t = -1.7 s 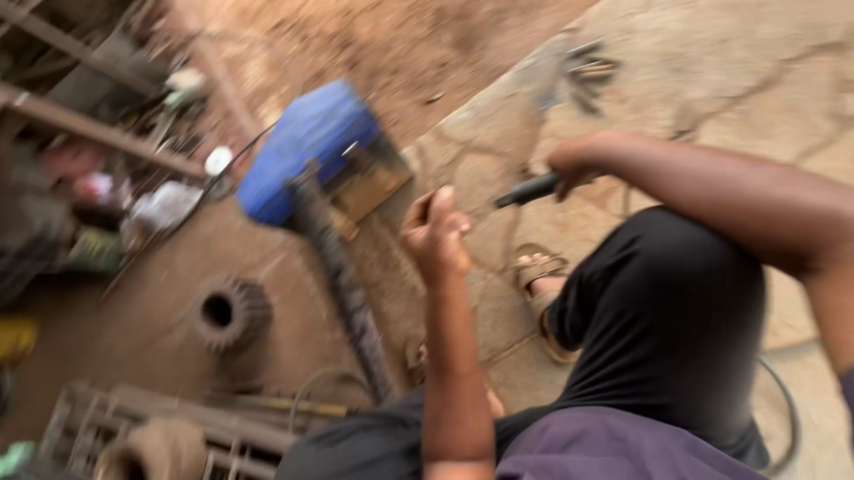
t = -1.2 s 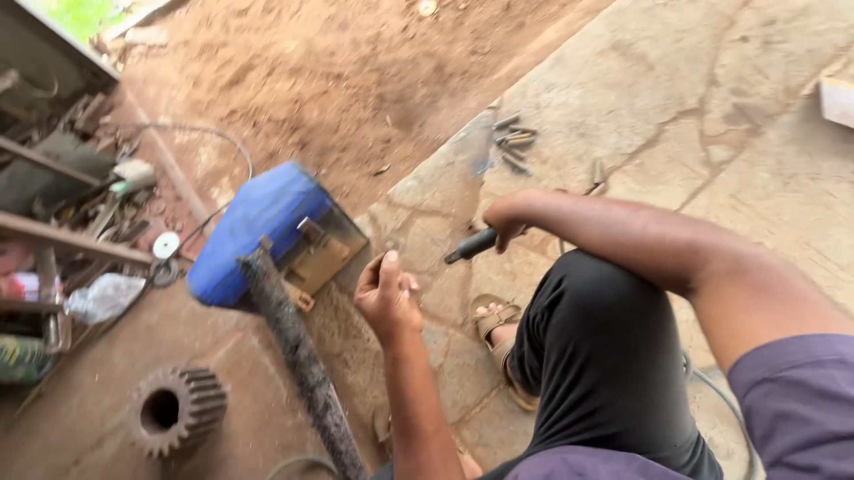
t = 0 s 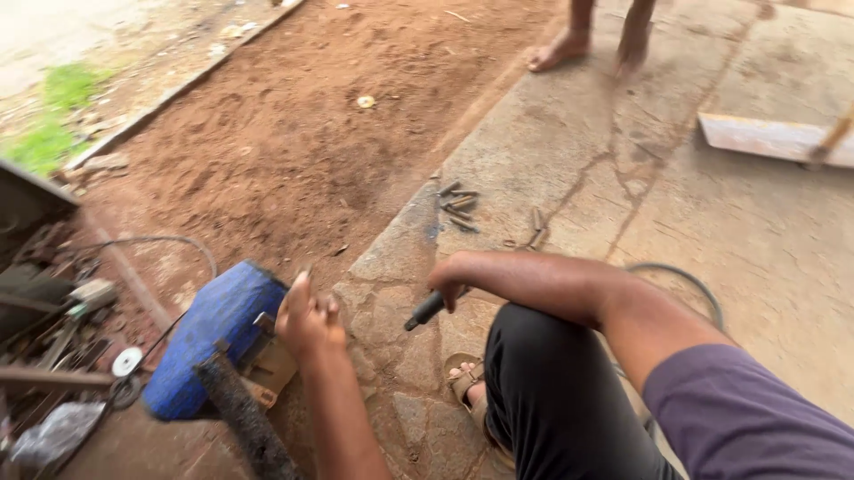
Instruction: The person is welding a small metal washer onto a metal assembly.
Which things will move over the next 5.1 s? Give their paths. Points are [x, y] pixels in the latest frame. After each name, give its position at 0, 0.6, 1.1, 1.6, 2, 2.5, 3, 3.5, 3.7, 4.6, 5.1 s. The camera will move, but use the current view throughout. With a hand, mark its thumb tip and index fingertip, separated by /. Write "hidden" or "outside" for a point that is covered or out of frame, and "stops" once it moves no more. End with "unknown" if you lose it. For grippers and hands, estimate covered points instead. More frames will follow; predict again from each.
small metal washer: [307, 268] [335, 218] [331, 217] [334, 224] [338, 226] [346, 250] [344, 297] [334, 352] [336, 350] [328, 355] [331, 358]
welding electrode holder with rod: [431, 307] [444, 311] [447, 311] [446, 312] [448, 313] [453, 315] [457, 315] [457, 332] [457, 338] [458, 339] [434, 331]
left hand: [304, 277]/[306, 285] [330, 229]/[333, 230] [331, 226]/[336, 227] [331, 227]/[337, 229] [335, 234]/[340, 234] [342, 253]/[350, 251] [346, 307]/[350, 306] [340, 358]/[343, 361] [342, 356]/[343, 360] [332, 360]/[337, 366] [336, 364]/[340, 371]
right hand: [455, 313]/[452, 298] [464, 322]/[469, 303] [470, 320]/[468, 301] [469, 321]/[467, 301] [472, 322]/[470, 303] [476, 323]/[478, 302] [478, 323]/[479, 306] [479, 337]/[480, 319] [477, 342]/[479, 326] [479, 342]/[479, 325] [457, 338]/[455, 323]

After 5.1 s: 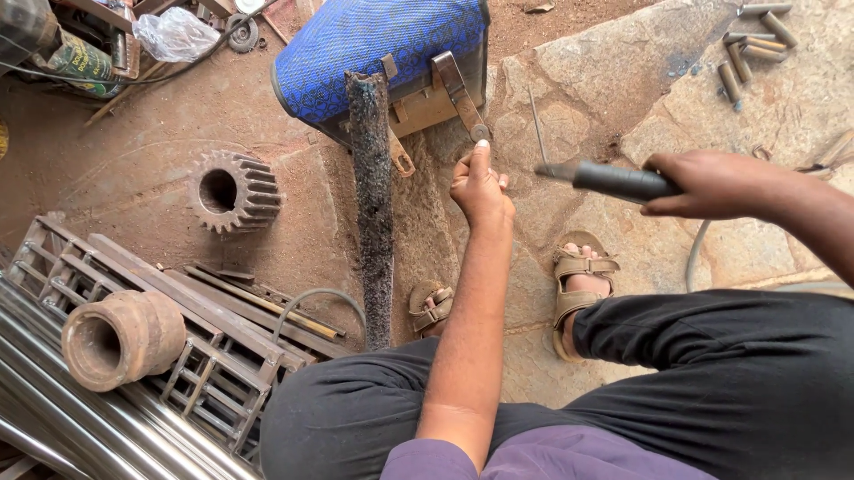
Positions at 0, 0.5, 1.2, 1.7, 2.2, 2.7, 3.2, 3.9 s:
welding electrode holder with rod: [621, 183] [637, 147] [644, 149] [631, 166] stops
right hand: [649, 217]/[654, 191] [644, 191]/[663, 136] [657, 188]/[658, 133] [645, 204]/[638, 138] stops

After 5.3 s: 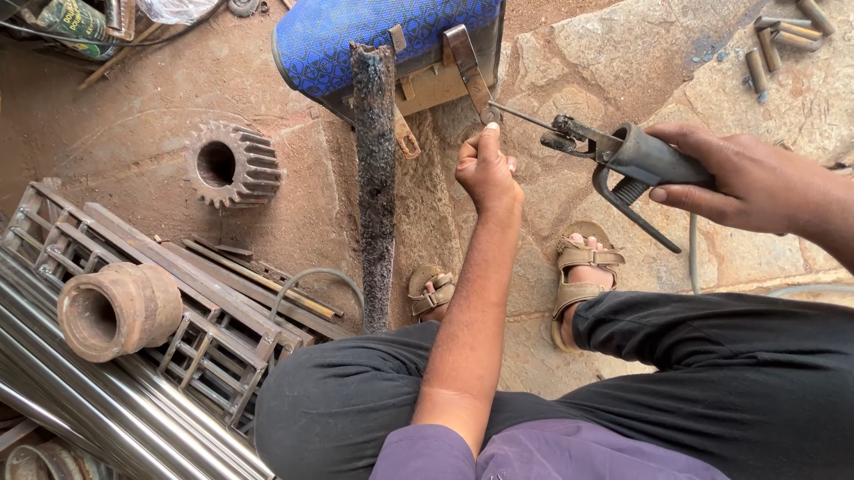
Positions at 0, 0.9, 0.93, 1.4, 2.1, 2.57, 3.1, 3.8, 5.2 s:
small metal washer: [490, 117] [329, 170] [331, 176] [349, 180] [348, 181] [350, 179] [351, 180] [345, 180] [355, 156]
welding electrode holder with rod: [646, 157] [568, 187] [559, 189] [532, 188] [531, 183] [571, 117] [558, 131] [562, 133] [618, 199]
left hand: [492, 127]/[491, 140] [340, 180]/[342, 182] [336, 186]/[338, 187] [349, 188]/[349, 190] [350, 188]/[349, 189] [350, 186]/[352, 189] [352, 186]/[353, 190] [347, 188]/[350, 188] [356, 170]/[352, 166]
right hand: [660, 199]/[653, 129] [582, 229]/[568, 151] [574, 232]/[557, 153] [542, 227]/[534, 155] [541, 226]/[534, 152] [570, 171]/[575, 100] [581, 139]/[562, 108] [586, 152]/[566, 120] [624, 237]/[616, 162]

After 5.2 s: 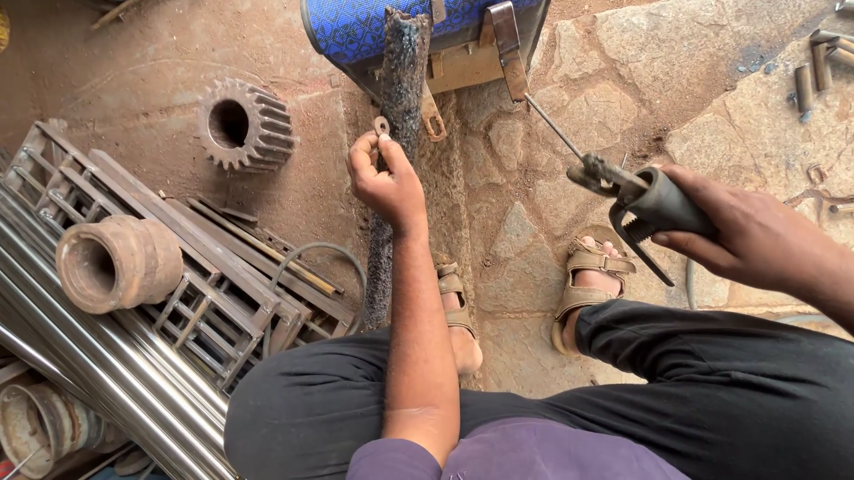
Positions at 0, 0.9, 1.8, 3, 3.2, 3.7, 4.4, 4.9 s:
small metal washer: [382, 125] [389, 127] [521, 113] stops
welding electrode holder with rod: [657, 203] [658, 203] [708, 196] [697, 203] [694, 201] [691, 198] [699, 174] [705, 169]
left hand: [382, 141]/[377, 136] [387, 140]/[381, 137] [521, 127]/[519, 136] [524, 128]/[523, 141] stops
right hand: [657, 243]/[660, 163] [651, 240]/[652, 156] [700, 241]/[710, 159] [699, 237]/[678, 184] [697, 236]/[676, 183] [698, 232]/[677, 176] [704, 217]/[693, 147] [716, 212]/[712, 144]

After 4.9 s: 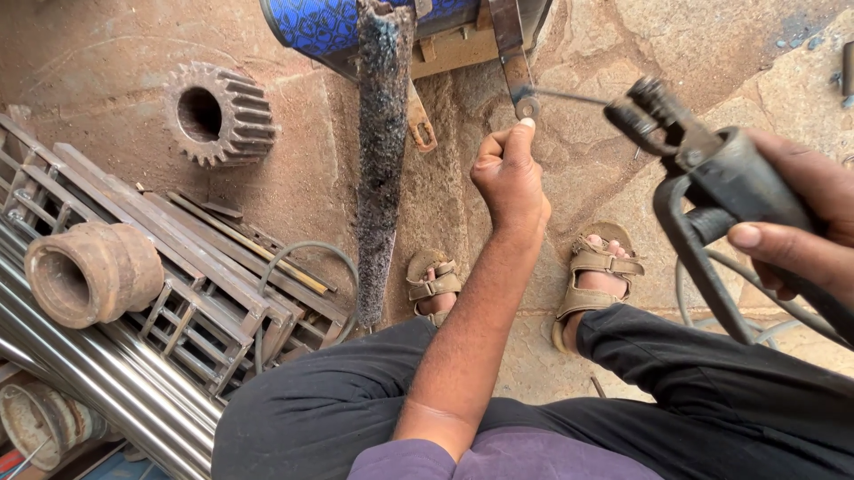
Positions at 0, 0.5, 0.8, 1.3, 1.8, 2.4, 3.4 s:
small metal washer: [527, 108] [535, 124] [531, 124] [533, 128] [314, 132] [321, 127] [520, 111]
welding electrode holder with rod: [734, 184] [724, 186] [716, 187] [692, 213] [688, 209] [687, 222] [722, 228]
left hand: [525, 123]/[522, 139] [530, 137]/[528, 148] [529, 139]/[528, 148] [530, 145]/[531, 148] [323, 145]/[323, 146] [326, 140]/[327, 142] [515, 126]/[514, 135]
right hand: [738, 238]/[748, 153] [726, 238]/[724, 149] [715, 238]/[712, 148] [685, 262]/[692, 163] [681, 258]/[698, 162] [671, 268]/[679, 168] [718, 275]/[720, 194]

